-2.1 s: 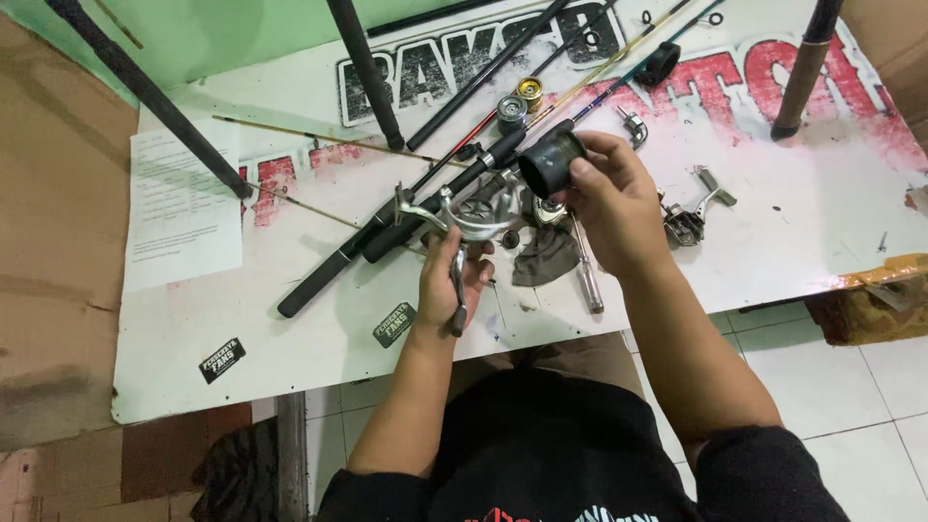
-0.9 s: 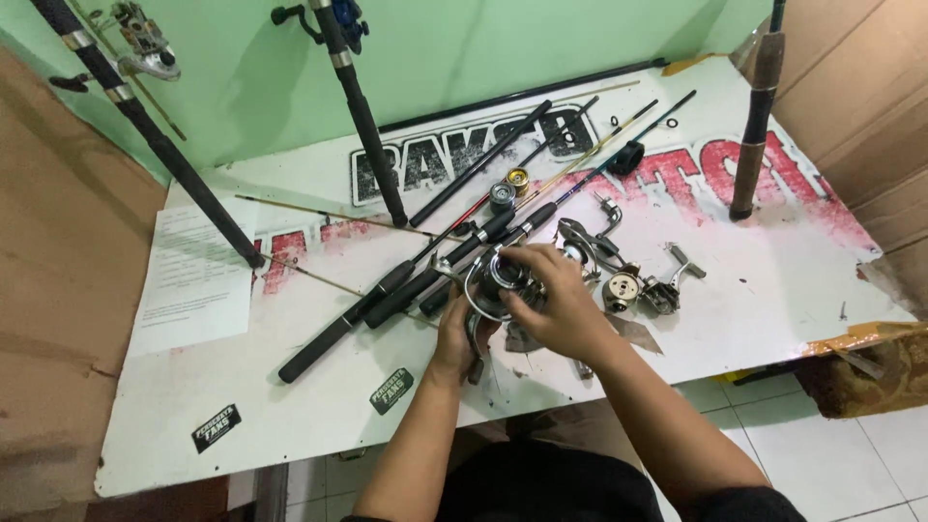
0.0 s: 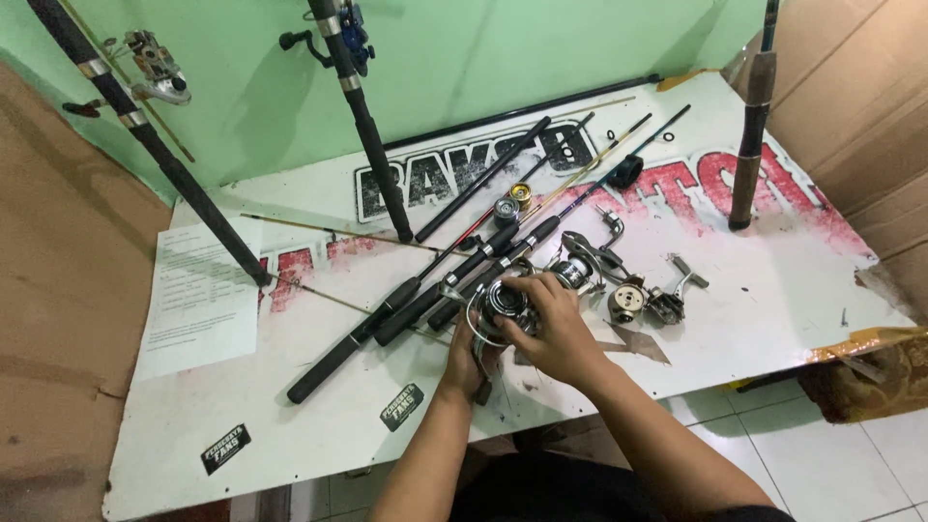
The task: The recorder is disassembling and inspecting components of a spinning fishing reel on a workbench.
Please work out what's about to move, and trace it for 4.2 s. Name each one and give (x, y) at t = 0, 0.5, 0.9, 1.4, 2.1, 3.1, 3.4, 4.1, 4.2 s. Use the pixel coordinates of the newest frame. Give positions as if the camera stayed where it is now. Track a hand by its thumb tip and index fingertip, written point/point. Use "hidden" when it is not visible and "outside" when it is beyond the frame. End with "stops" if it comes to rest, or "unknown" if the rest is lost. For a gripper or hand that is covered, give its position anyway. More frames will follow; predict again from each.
right hand: (503, 328)/(502, 282) (497, 318)/(498, 274) (500, 305)/(499, 271) (499, 307)/(494, 272) (500, 320)/(500, 275) (502, 333)/(503, 287) (503, 331)/(503, 284) (498, 327)/(503, 279) (498, 319)/(505, 275)

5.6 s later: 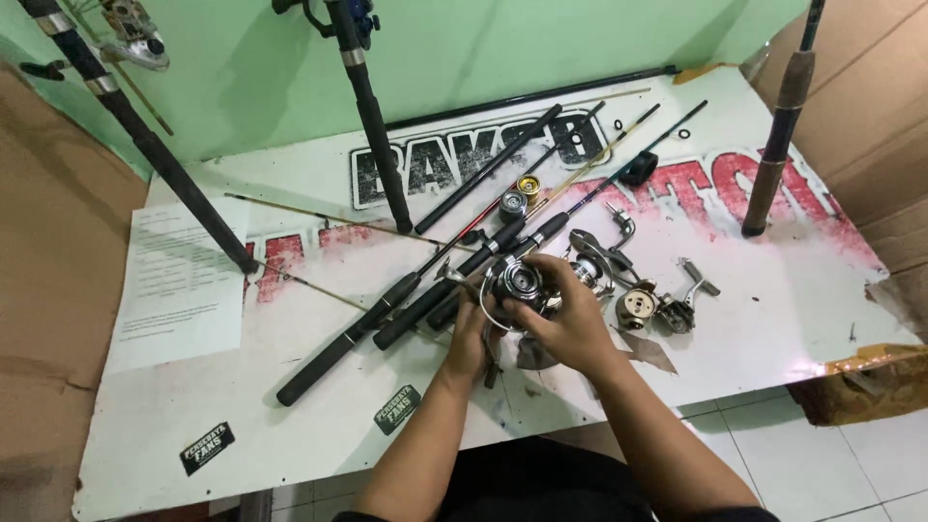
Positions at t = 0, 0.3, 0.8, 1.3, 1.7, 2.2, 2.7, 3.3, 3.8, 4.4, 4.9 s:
silver spinning reel body: (497, 297) (499, 307) (487, 301) (488, 300) (485, 302) (493, 288) (483, 286) (474, 292) (485, 302) stops
black spool with chrome rim: (521, 283) (517, 293) (504, 289) (506, 290) (504, 290) (517, 271) (490, 266) (482, 273) (495, 282) (503, 284) (505, 286)
small dark drag knob: hidden hidden hidden hidden hidden hidden (524, 313) (543, 290) (562, 267) (523, 276) (516, 283)
left hand: (492, 291)/(489, 274) (484, 292)/(487, 277) (474, 291)/(491, 280) (508, 305)/(503, 284) (482, 293)/(495, 282) (497, 303)/(497, 273) (465, 280)/(482, 273) (459, 290)/(474, 282) (473, 295)/(478, 278) (482, 299)/(483, 282) (482, 299)/(485, 279)
right hand: (502, 308)/(522, 258) (499, 321)/(522, 273) (505, 316)/(513, 268) (505, 313)/(517, 269) (501, 309)/(512, 268) (525, 290)/(524, 251) (605, 249)/(610, 231) (529, 325)/(524, 319) (564, 277)/(561, 253) (515, 289)/(518, 261) (519, 288)/(514, 266)

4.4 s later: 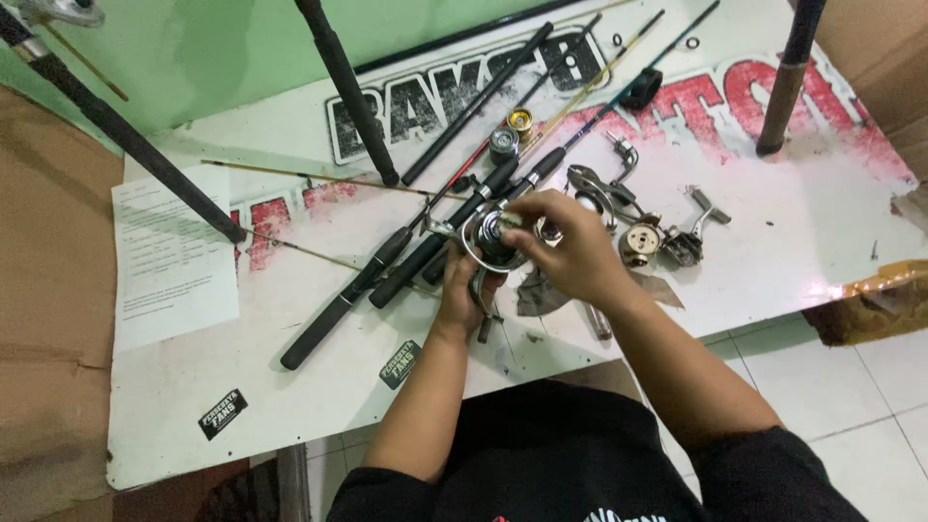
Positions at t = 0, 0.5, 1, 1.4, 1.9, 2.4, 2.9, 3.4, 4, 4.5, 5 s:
small dark drag knob: (509, 220) (502, 229) (504, 229) (505, 230) (505, 231) (499, 230) (497, 230) (494, 232) (499, 233) stops
right hand: (504, 235)/(506, 204) (507, 234)/(501, 211) (514, 236)/(503, 212) (505, 236)/(514, 220) (506, 239)/(511, 220) (503, 240)/(507, 217) (502, 236)/(501, 212) (507, 240)/(493, 218) (503, 244)/(500, 221) (514, 246)/(500, 220) (515, 248)/(510, 226)

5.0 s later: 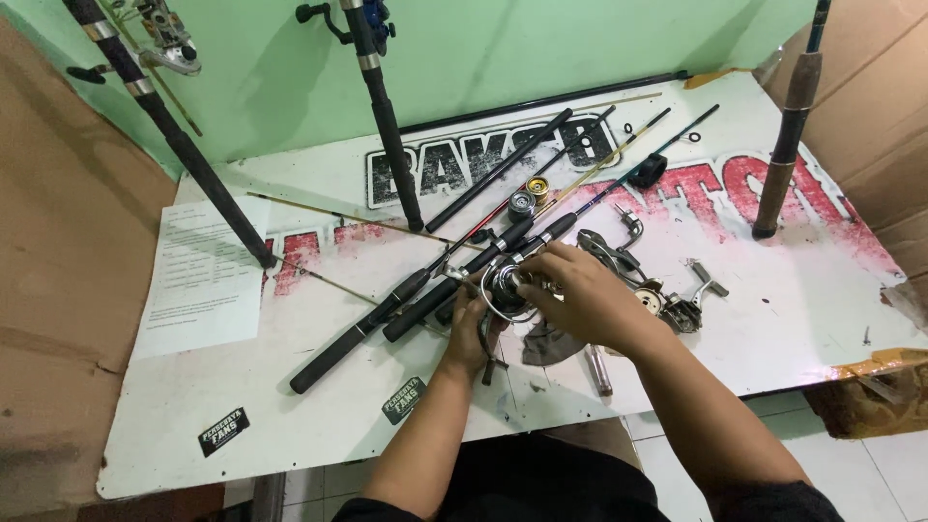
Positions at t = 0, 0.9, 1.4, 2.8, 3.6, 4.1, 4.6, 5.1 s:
small dark drag knob: (519, 277) (517, 276) (518, 276) (534, 265) (539, 270) (535, 283) (529, 289) (528, 288)
left hand: (484, 291)/(487, 274) (485, 289)/(487, 274) (485, 289)/(489, 273) (494, 288)/(506, 265) (492, 282)/(498, 256) (478, 280)/(490, 252) (481, 284)/(494, 267) (481, 283)/(495, 267)
right hand: (529, 292)/(525, 273) (524, 290)/(519, 268) (524, 292)/(513, 270) (541, 271)/(537, 251) (536, 276)/(537, 256) (540, 298)/(529, 271) (530, 299)/(529, 281) (527, 306)/(527, 273)

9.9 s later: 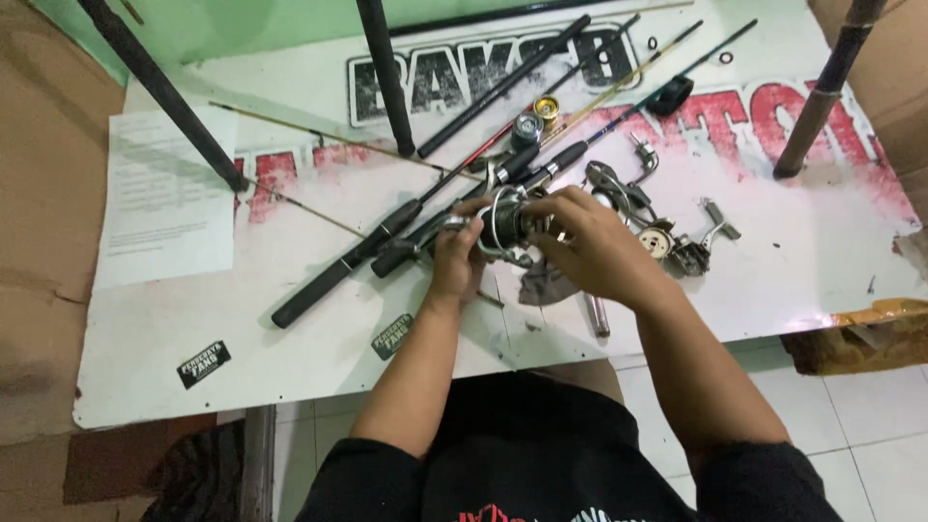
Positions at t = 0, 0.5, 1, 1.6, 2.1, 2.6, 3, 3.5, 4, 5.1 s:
silver spinning reel body: (489, 225) (503, 203) (491, 211) stops
black spool with chrome rim: (512, 220) (527, 202) (515, 209) (513, 211) stops
small dark drag knob: (531, 222) (544, 197) (534, 208) (533, 211) (533, 212) (533, 216) (532, 210) (532, 218) stops
right hand: (533, 245)/(528, 214) (549, 207)/(545, 183) (540, 228)/(530, 191) (537, 229)/(536, 199) (543, 219)/(550, 207) (542, 229)/(536, 204) (539, 226)/(542, 203) (540, 229)/(538, 209) (543, 226)/(546, 213) (544, 230)/(540, 206)

